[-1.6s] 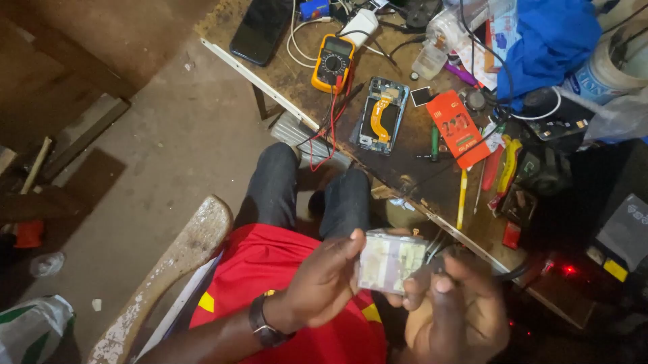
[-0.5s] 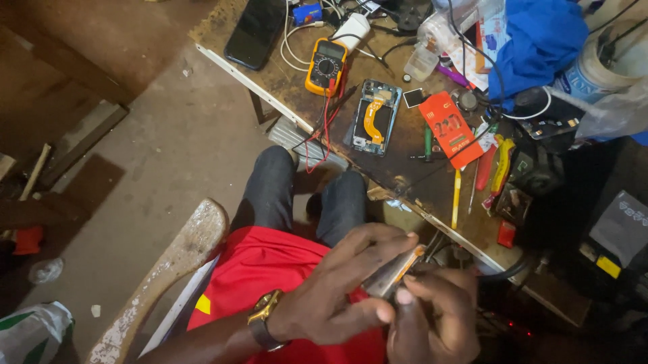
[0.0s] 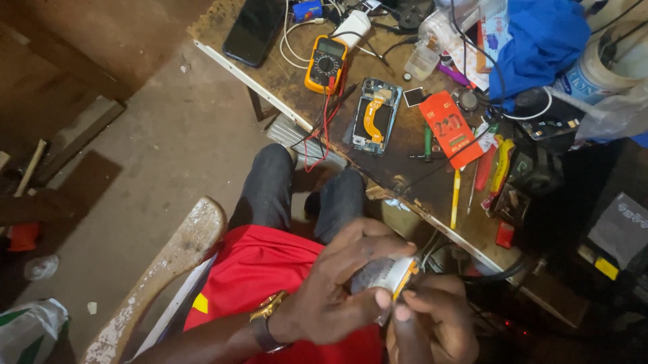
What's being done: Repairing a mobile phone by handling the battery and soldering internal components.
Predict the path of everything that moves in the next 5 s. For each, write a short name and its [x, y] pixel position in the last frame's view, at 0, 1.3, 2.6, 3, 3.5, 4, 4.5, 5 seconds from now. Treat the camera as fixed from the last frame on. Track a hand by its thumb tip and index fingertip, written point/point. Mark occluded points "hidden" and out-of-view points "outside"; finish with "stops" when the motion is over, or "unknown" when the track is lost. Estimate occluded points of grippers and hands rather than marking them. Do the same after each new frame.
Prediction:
Samsung phone battery: [387, 278] [370, 266] [364, 271] [364, 273] [365, 275] [367, 281] [368, 284] [370, 292]
metal nail clipper: hidden hidden [425, 295] [427, 300] [430, 304] [432, 309] hidden hidden
left hand: [387, 296]/[409, 249] [362, 255]/[364, 232] [360, 253]/[366, 239] [361, 260]/[368, 245] [361, 257]/[368, 242] [362, 262]/[366, 251] [362, 265]/[367, 251] [364, 269]/[369, 258]
right hand: [399, 306]/[402, 301] [407, 281]/[405, 277] [406, 285]/[397, 278] [402, 279]/[396, 284] [407, 284]/[399, 285] [404, 291]/[397, 291] [406, 293]/[401, 304] [416, 295]/[401, 296]

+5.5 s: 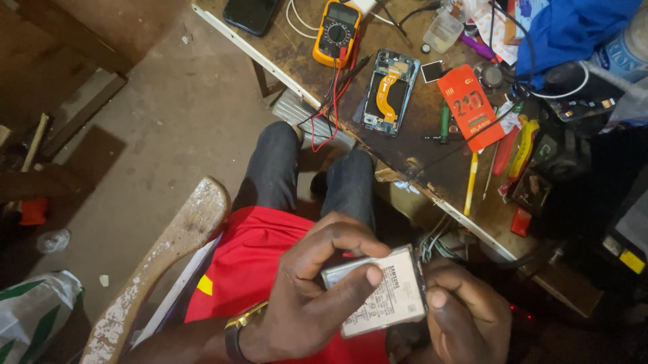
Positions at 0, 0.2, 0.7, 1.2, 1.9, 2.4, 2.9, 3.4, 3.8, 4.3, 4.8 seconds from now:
Samsung phone battery: [385, 291] [385, 292] [385, 290] [387, 290] [391, 290] [396, 290] [396, 289] [381, 283] [373, 274] [374, 272] [394, 284]
metal nail clipper: hidden hidden hidden hidden hidden hidden hidden [408, 323] [431, 307] [429, 301] hidden
left hand: [377, 272]/[382, 254] [378, 272]/[383, 254] [376, 272]/[383, 254] [380, 273]/[386, 255] [378, 272]/[384, 257] [384, 274]/[388, 258] [383, 269]/[386, 253] [392, 260]/[406, 255] [380, 235]/[417, 271] [379, 235]/[415, 266] [388, 264]/[390, 247]
right hand: [433, 296]/[414, 298] [437, 301]/[416, 292] [431, 314]/[423, 304] [434, 296]/[423, 305] [442, 306]/[427, 314] [450, 309]/[430, 315] [450, 315]/[434, 308] [379, 311]/[380, 296] [423, 332]/[421, 308] [420, 335]/[413, 307] [448, 304]/[426, 290]

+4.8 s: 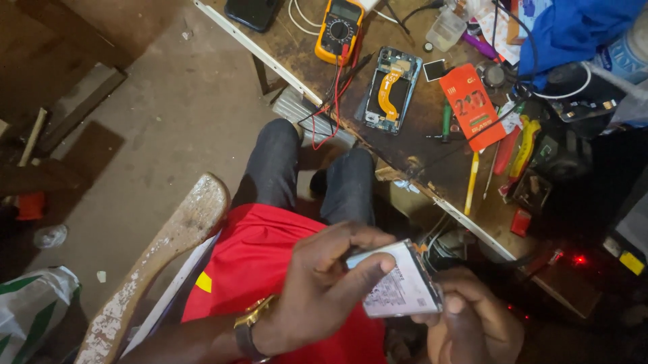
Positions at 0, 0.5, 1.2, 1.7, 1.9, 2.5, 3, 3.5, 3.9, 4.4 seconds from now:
Samsung phone battery: [397, 281] [393, 283] [391, 282] [381, 267] [384, 267] [391, 268] [375, 264] [371, 259] [379, 257] [365, 243]
metal nail clipper: hidden hidden hidden [438, 302] [443, 302] [440, 287] [429, 291] [429, 288] [424, 282] [412, 263]
left hand: [391, 261]/[393, 244] [387, 266]/[384, 246] [386, 271]/[384, 251] [397, 264]/[396, 261] [400, 264]/[395, 266] [398, 272]/[403, 264] [397, 262]/[394, 259] [403, 265]/[395, 255] [396, 256]/[391, 249] [371, 239]/[378, 224]
right hand: [450, 301]/[428, 288] [443, 297]/[424, 287] [427, 290]/[425, 291] [406, 282]/[403, 281] [418, 292]/[411, 277] [406, 274]/[407, 281] [405, 285]/[403, 270] [403, 269]/[406, 274] [407, 290]/[412, 266] [394, 254]/[395, 252]

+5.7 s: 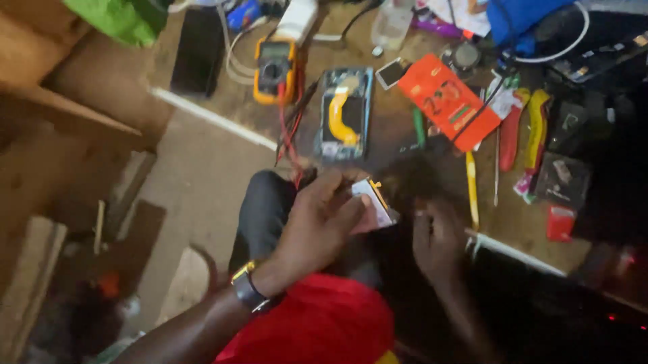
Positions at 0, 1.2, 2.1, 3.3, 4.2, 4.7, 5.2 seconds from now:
Samsung phone battery: [372, 205] [385, 111] stops
metal nail clipper: hidden [409, 204] [416, 182] hidden [405, 278] [418, 288] [417, 277]
black cable with thin wire ends: hidden hidden [350, 199] [340, 204] [332, 246] [319, 229] [320, 253]
left hand: [367, 198]/[371, 180] [393, 179]/[394, 162] [362, 177]/[365, 162] [329, 197]/[333, 174] [361, 206]/[363, 189] [331, 179]/[327, 169] [332, 209]/[359, 203]
right hand: [424, 205]/[419, 211] [416, 201]/[410, 188] [420, 183]/[418, 170] [481, 102]/[486, 97] [381, 254]/[384, 242] [394, 266]/[398, 265] [393, 251]/[393, 241]

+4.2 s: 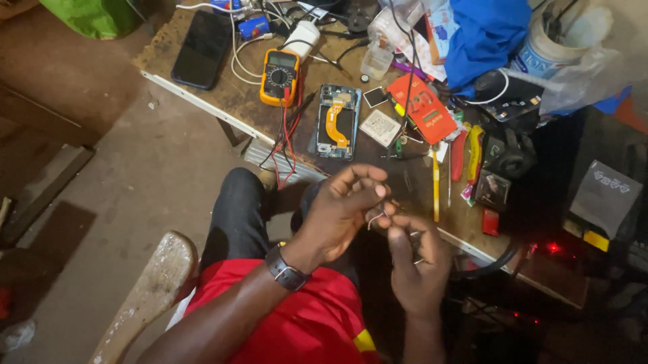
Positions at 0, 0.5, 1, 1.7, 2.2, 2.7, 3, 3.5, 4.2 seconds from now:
metal nail clipper: [415, 248] [422, 259] [424, 247] [416, 270] [427, 275] [440, 246] [448, 238] [438, 226] [439, 226]
black cable with thin wire ends: [379, 207] [368, 196] [377, 209] [398, 222] [389, 207] [393, 214] [393, 220] stops
left hand: [383, 190]/[383, 178] [360, 167]/[355, 160] [366, 187]/[385, 185] [395, 221]/[405, 215] [381, 203]/[385, 198] [385, 214]/[394, 207] [388, 227]/[394, 212] [388, 227]/[394, 214] [387, 228]/[395, 218]
right hand: [397, 229]/[396, 221] [403, 242]/[404, 243] [406, 227]/[404, 221] [392, 246]/[404, 235] [412, 251]/[418, 240] [432, 244]/[437, 216] [441, 244]/[454, 221] [435, 234]/[437, 217] [443, 231]/[438, 219]

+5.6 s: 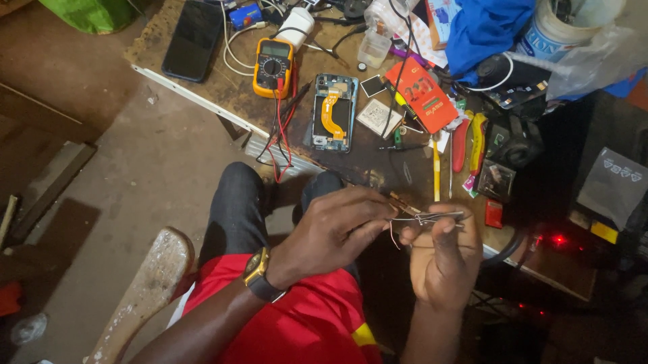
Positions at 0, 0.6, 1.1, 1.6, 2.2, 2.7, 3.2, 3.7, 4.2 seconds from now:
metal nail clipper: [438, 217] [436, 216] [444, 212] [427, 244] [420, 250] [421, 254] [429, 247] [428, 246] [426, 240]
left hand: [386, 224]/[393, 216] [384, 222]/[393, 214] [384, 221]/[391, 212] [385, 216]/[391, 205] [387, 219]/[392, 208] [386, 219]/[392, 208] [384, 224]/[404, 226] [389, 223]/[403, 212] [382, 215]/[396, 209]
right hand: [446, 222]/[433, 212] [442, 216]/[438, 213] [449, 218]/[444, 209] [410, 253]/[435, 239] [403, 253]/[423, 241] [408, 257]/[425, 246] [417, 250]/[435, 242] [416, 249]/[433, 242] [408, 245]/[430, 234]

